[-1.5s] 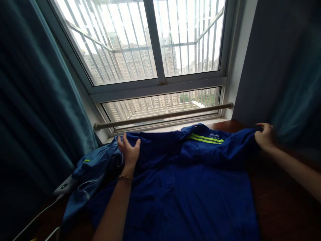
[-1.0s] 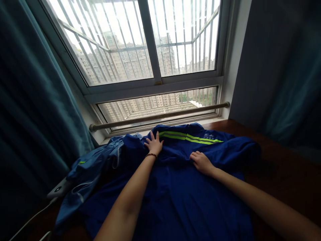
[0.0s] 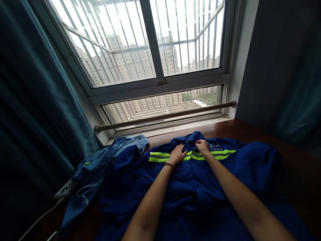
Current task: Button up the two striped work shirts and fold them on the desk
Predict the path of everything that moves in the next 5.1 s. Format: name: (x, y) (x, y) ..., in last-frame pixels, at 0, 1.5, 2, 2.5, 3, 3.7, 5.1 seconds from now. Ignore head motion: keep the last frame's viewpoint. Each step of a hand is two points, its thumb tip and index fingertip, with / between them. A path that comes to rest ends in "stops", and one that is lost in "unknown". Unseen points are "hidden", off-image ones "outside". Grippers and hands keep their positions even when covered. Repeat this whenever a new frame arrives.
dark blue work shirt with neon stripes: (188, 187) (185, 183) (185, 183) (185, 184) (184, 184) (184, 186) (181, 184)
left hand: (188, 152)/(186, 146) (185, 141)/(182, 141) (185, 143)/(184, 141) (186, 143)/(184, 142) (185, 141)/(184, 141) (168, 136)/(167, 135) (175, 151)/(174, 150)
right hand: (196, 144)/(196, 144) (184, 141)/(183, 143) (184, 142)/(184, 139) (186, 140)/(187, 138) (183, 144)/(183, 140) (191, 138)/(189, 132) (175, 151)/(173, 148)

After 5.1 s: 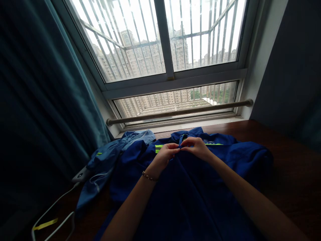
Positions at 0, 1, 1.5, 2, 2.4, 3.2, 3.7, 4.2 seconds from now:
left hand: (182, 150)/(182, 148) (182, 149)/(181, 146) (175, 147)/(173, 144) (164, 137)/(161, 136) (174, 155)/(171, 153) (174, 148)/(174, 149) (173, 147)/(174, 148) (174, 147)/(175, 145)
right hand: (182, 150)/(181, 146) (182, 148)/(181, 145) (186, 145)/(191, 143) (186, 135)/(188, 134) (185, 161)/(182, 160) (176, 147)/(176, 148) (177, 145)/(177, 147) (176, 146)/(174, 147)

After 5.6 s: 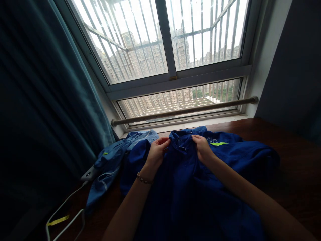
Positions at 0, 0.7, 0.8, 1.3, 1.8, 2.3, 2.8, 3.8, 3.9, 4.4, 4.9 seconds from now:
left hand: (170, 140)/(168, 139) (174, 159)/(169, 156) (176, 162)/(173, 159) (178, 149)/(178, 147) (175, 152)/(175, 148) (177, 151)/(175, 151) (177, 152)/(177, 148) (156, 141)/(153, 138) (161, 144)/(157, 141) (179, 155)/(175, 150) (175, 152)/(175, 152)
right hand: (191, 135)/(192, 138) (181, 159)/(182, 161) (181, 161)/(182, 162) (180, 149)/(179, 148) (179, 150)/(178, 149) (180, 150)/(180, 151) (177, 150)/(175, 152) (188, 140)/(190, 140) (189, 140)/(191, 139) (190, 139)/(193, 136) (178, 152)/(177, 151)

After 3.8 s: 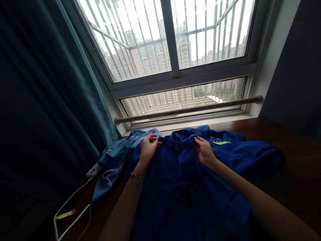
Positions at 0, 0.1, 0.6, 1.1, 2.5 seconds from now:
left hand: (161, 139)/(158, 136) (166, 142)/(162, 139) (184, 153)/(179, 148) (181, 150)/(180, 150) (184, 152)/(181, 147)
right hand: (193, 138)/(194, 138) (193, 138)/(195, 137) (195, 138)/(198, 135) (183, 150)/(182, 149) (185, 146)/(184, 148)

